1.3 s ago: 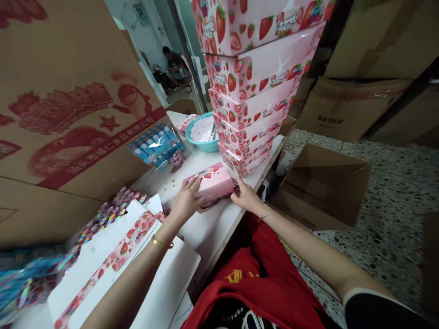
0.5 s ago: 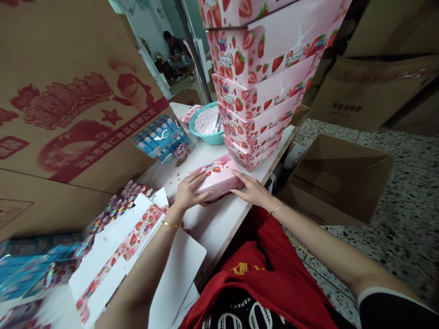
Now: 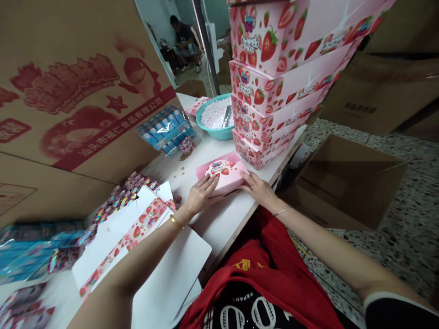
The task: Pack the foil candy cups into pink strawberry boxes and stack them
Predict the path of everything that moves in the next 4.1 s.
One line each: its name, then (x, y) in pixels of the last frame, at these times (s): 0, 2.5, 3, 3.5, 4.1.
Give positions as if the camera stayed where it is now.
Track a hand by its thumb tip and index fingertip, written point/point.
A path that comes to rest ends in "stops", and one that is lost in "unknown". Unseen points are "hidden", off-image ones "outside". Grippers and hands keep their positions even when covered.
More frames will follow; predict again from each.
pink strawberry box: (141, 242) (81, 271) (113, 256) (103, 283) (146, 274)
left hand: (222, 196)/(220, 178) outside/(5, 306) (36, 258)/(56, 240) unknown
right hand: (240, 185)/(238, 172) (108, 224)/(126, 199) (113, 211)/(116, 213) (111, 231)/(131, 226) (155, 264)/(135, 227)

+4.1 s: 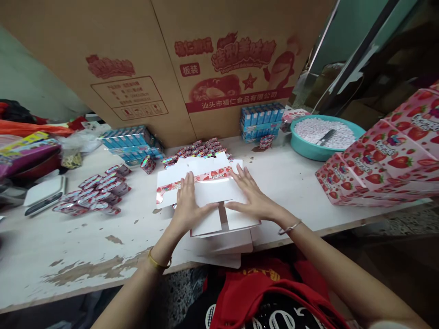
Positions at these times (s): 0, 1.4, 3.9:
pink strawberry box: (221, 207) (213, 214) (283, 206)
left hand: (216, 201)/(192, 170) (135, 200)/(162, 177) (147, 197)/(132, 178)
right hand: (231, 205)/(231, 171) (202, 297)/(206, 287) (309, 206)/(330, 194)

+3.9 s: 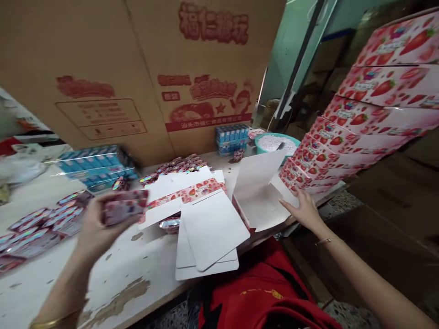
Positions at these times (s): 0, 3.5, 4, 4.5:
pink strawberry box: (264, 199) (257, 193) stops
bunch of foil candy cups: (125, 208) (266, 192) (257, 191) (250, 191)
bunch of foil candy cups: hidden (91, 204) (45, 231) (93, 197)
left hand: (139, 213)/(119, 197) (247, 181)/(237, 166) (88, 225)/(60, 216) (116, 197)/(93, 192)

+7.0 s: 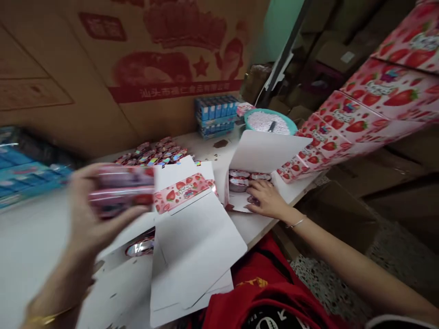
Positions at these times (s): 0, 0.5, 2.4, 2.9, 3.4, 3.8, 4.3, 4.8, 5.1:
pink strawberry box: (254, 178) (254, 178) (256, 166) (250, 173) (255, 173) (249, 175) stops
bunch of foil candy cups: (122, 190) (253, 189) (266, 193) stops
left hand: (178, 207)/(148, 165) (251, 204)/(248, 181) unknown
right hand: (246, 204)/(247, 192) (253, 208)/(256, 188) (265, 197)/(272, 170) (266, 200)/(268, 175) (268, 192)/(267, 177) (234, 178)/(236, 184) (235, 179)/(239, 186) unknown

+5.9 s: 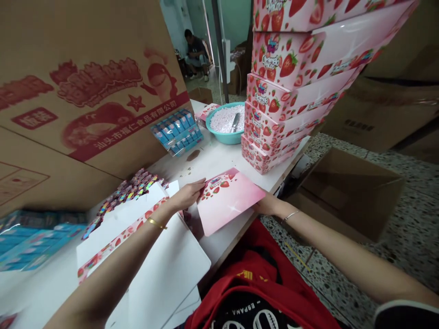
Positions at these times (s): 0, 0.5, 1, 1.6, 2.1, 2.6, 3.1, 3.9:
pink strawberry box: (226, 199) (220, 200) (221, 191) (218, 192) (220, 194) (220, 193) (223, 194) (226, 187)
left hand: (202, 191)/(209, 182) (227, 216)/(219, 187) (223, 206)/(217, 186) (221, 204)/(217, 186) (223, 213)/(218, 190) (224, 212)/(223, 196) (219, 217)/(223, 199) (200, 224)/(191, 206)
right hand: (241, 198)/(233, 192) (243, 214)/(230, 193) (251, 204)/(252, 176) (254, 203)/(243, 183) (252, 203)/(244, 187) (244, 204)/(244, 187) (246, 207)/(243, 191) (232, 199)/(219, 191)

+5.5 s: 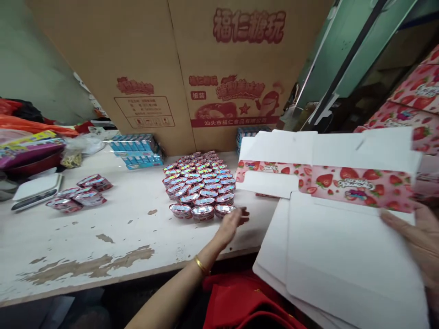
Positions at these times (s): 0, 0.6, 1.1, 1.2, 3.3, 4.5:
stack of flat box blanks: hidden (123, 304) (107, 314) (99, 311) stops
pink strawberry box: hidden (133, 251) (147, 262) (146, 264) (136, 257) (128, 262)
left hand: (240, 210)/(250, 207) (112, 279)/(108, 266) (109, 273)/(99, 285) (86, 262)/(75, 267) (126, 260)/(98, 236) (101, 273)/(50, 274)

